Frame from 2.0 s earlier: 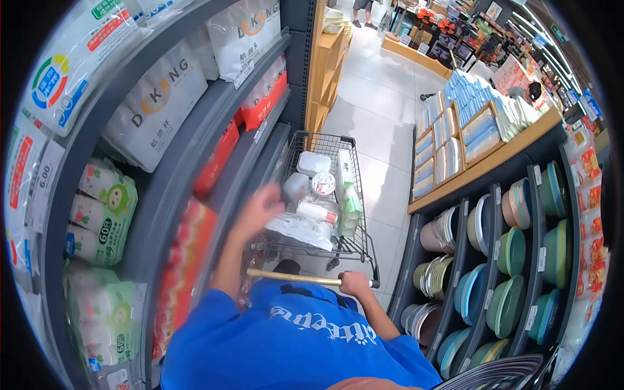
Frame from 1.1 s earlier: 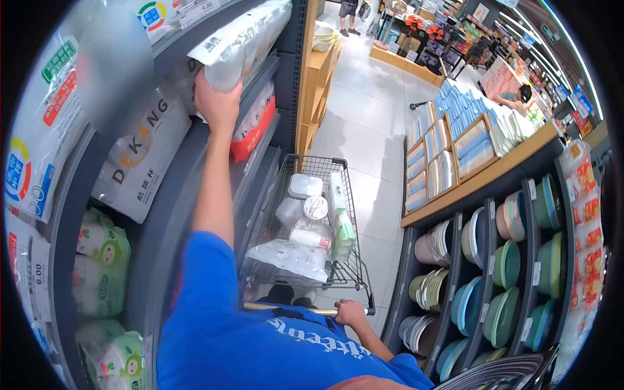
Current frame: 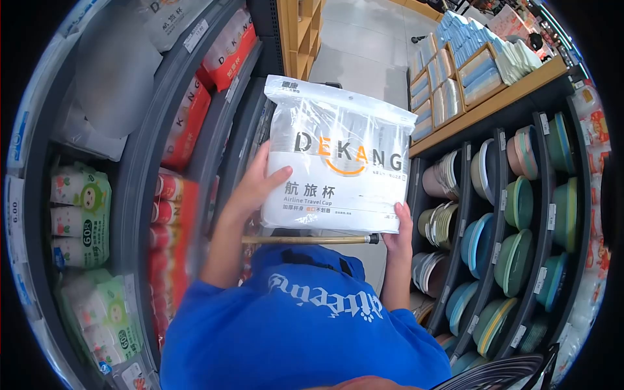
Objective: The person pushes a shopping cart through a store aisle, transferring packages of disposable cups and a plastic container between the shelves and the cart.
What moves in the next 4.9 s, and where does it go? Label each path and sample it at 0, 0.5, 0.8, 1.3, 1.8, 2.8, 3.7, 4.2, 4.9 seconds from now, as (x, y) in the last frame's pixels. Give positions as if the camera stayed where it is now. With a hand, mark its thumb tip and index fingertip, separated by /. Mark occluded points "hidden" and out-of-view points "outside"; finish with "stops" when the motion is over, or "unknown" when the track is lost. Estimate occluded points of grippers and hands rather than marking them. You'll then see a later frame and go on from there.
wire shopping cart: (322, 237) (322, 237) (322, 237) (322, 237) (322, 237) (322, 237) (302, 160) (303, 165) (310, 164)
white DEKANG pack of clear cups: (338, 158) (371, 145) (374, 146) (302, 170) (253, 170) (262, 166) (353, 185) (312, 146) (305, 145)
left hand: (289, 167)/(284, 141) (300, 196)/(298, 166) (306, 194)/(302, 162) (309, 171)/(315, 165) (332, 206)/(346, 197) (331, 207)/(349, 200) (273, 247)/(272, 226) (271, 242)/(273, 233) (290, 230)/(287, 225)
right hand: (396, 204)/(387, 188) (416, 213)/(415, 186) (416, 218)/(421, 188) (329, 280)/(344, 215) (320, 245)/(322, 206) (328, 245)/(333, 205) (376, 208)/(375, 204) (351, 173)/(362, 167) (331, 225)/(336, 214)

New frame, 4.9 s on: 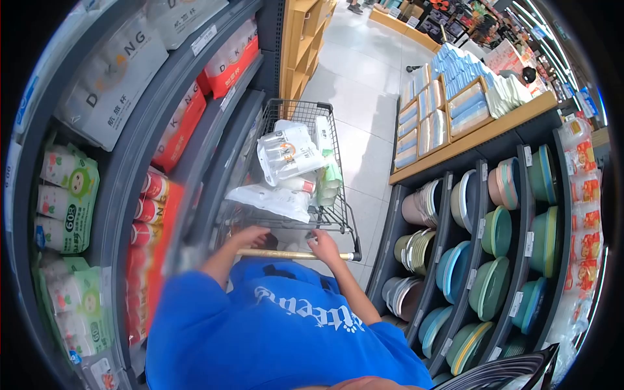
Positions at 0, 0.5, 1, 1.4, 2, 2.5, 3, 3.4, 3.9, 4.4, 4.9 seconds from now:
wire shopping cart: (294, 180) (297, 185) (285, 200) (273, 214) (244, 254) (237, 281) (242, 327) (248, 342) (251, 357) (249, 364) (232, 381)
left hand: (268, 244)/(265, 239) (266, 241)/(260, 236) (249, 245)/(244, 248) (243, 248)/(240, 252) (229, 284)/(223, 280) (228, 309)/(225, 307) (225, 323)/(222, 320) (227, 333)/(222, 322) (239, 361)/(235, 356) (237, 372)/(234, 366) (225, 382)/(219, 372)
right hand: (309, 243)/(314, 232) (310, 249)/(318, 235) (309, 258)/(319, 252) (300, 272)/(315, 263) (284, 300)/(293, 298) (278, 319)/(285, 318) (296, 353)/(300, 352) (298, 365)/(308, 357) (302, 371)/(313, 362) (304, 375)/(310, 371) (291, 386)/(294, 386)

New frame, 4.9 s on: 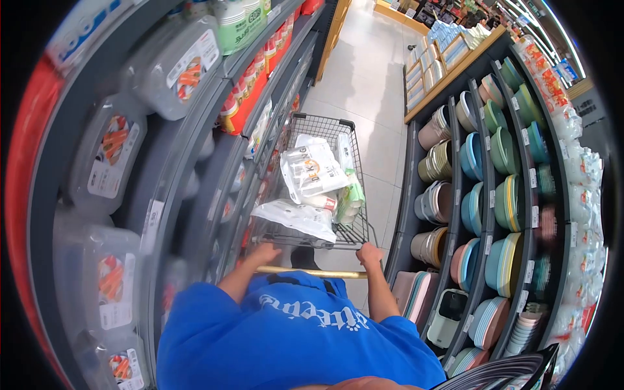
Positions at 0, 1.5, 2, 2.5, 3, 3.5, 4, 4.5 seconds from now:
wire shopping cart: (317, 187) (307, 232) (306, 234) (305, 231) (307, 222) (312, 205) (324, 176) (337, 161)
left hand: (282, 253)/(272, 246) (273, 288)/(258, 275) (272, 290)/(258, 279) (275, 289)/(260, 278) (280, 283)/(263, 271) (288, 269)/(278, 264) (296, 235)/(287, 242) (296, 221)/(288, 225)
right hand: (364, 251)/(366, 253) (342, 297)/(353, 303) (355, 295)/(355, 296) (357, 291)/(357, 291) (359, 283)/(359, 284) (366, 265)/(367, 267) (376, 234)/(376, 235) (379, 214)/(380, 215)

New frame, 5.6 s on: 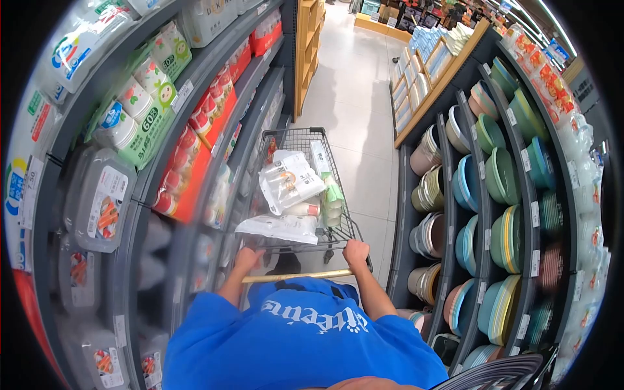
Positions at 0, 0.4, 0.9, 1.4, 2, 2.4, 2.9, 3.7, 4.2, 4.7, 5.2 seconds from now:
wire shopping cart: (295, 197) (293, 177) (291, 155) (293, 139) (300, 129) (304, 115) (309, 100) (315, 94) (309, 105) (294, 79) (294, 79)
left hand: (264, 252)/(257, 263) (258, 230)/(256, 240) (256, 201)/(255, 211) (266, 183)/(261, 194) (268, 164)/(266, 179) (273, 146)/(271, 161) (280, 130)/(275, 141) (285, 122)/(281, 132) (264, 108)/(261, 110) (228, 134)/(212, 137) (226, 129)/(201, 139)
right hand: (351, 247)/(351, 248) (346, 231)/(346, 231) (344, 208)/(346, 209) (346, 193)/(353, 190) (350, 179)/(351, 181) (352, 161)/(354, 161) (343, 141)/(354, 142) (345, 131)/(358, 133) (348, 135)/(358, 137) (273, 85)/(266, 73) (225, 82)/(221, 78)

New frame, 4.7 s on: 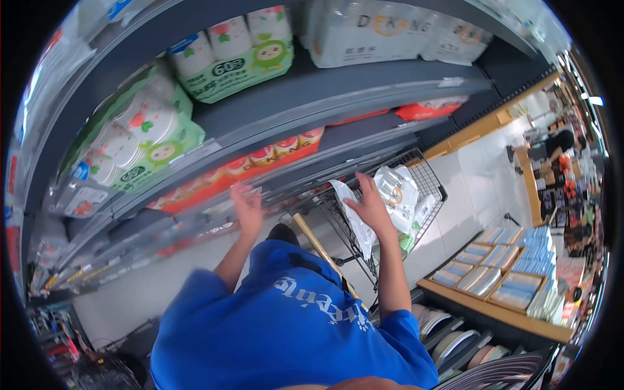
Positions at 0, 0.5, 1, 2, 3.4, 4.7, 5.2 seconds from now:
red DEKANG pack of paper cups: (276, 156) (274, 158) (286, 167) (364, 191) (370, 197) (377, 202) (379, 209)
left hand: (257, 194)/(240, 182) (254, 192)/(227, 174) (248, 189)/(231, 176) (308, 195)/(298, 140) (330, 195)/(329, 162) (330, 225)/(337, 161) (339, 232)/(339, 163)
right hand: (346, 200)/(359, 173) (306, 138)/(308, 127) (317, 155)/(317, 133) (422, 214)/(439, 187) (417, 239)/(404, 225) (425, 252)/(409, 230) (435, 260)/(416, 228)

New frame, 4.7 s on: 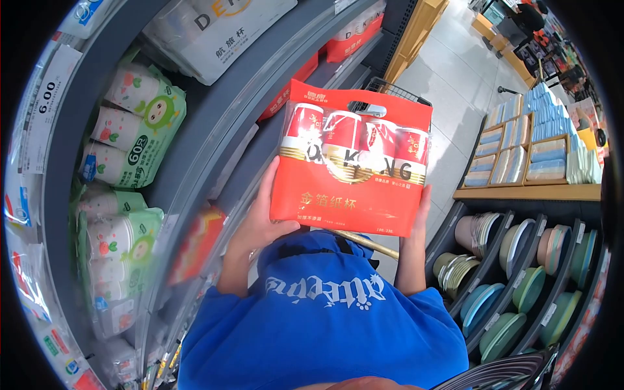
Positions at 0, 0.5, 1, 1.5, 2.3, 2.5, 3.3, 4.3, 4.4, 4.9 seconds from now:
wire shopping cart: (395, 96) (395, 96) (395, 96) (395, 96) (395, 96) (395, 96) (395, 96) (381, 166) (383, 168) (393, 176)
red DEKANG pack of paper cups: (351, 163) (357, 169) (356, 169) (358, 167) (279, 213) (294, 213) (363, 155) (397, 116) stops
left hand: (303, 226)/(277, 159) (316, 228)/(282, 159) (317, 228)/(281, 158) (317, 224)/(286, 158) (254, 188)/(288, 177) (251, 193)/(283, 182) (250, 177)/(287, 163) (323, 212)/(315, 202) (327, 215)/(321, 202) (344, 217)/(342, 211)
right hand: (429, 185)/(402, 170) (442, 189)/(406, 166) (441, 184)/(407, 160) (423, 185)/(390, 159) (346, 202)/(341, 175) (349, 204)/(336, 193) (403, 180)/(388, 167) (365, 202)/(368, 201) (367, 203)/(369, 203) (384, 226)/(388, 221)

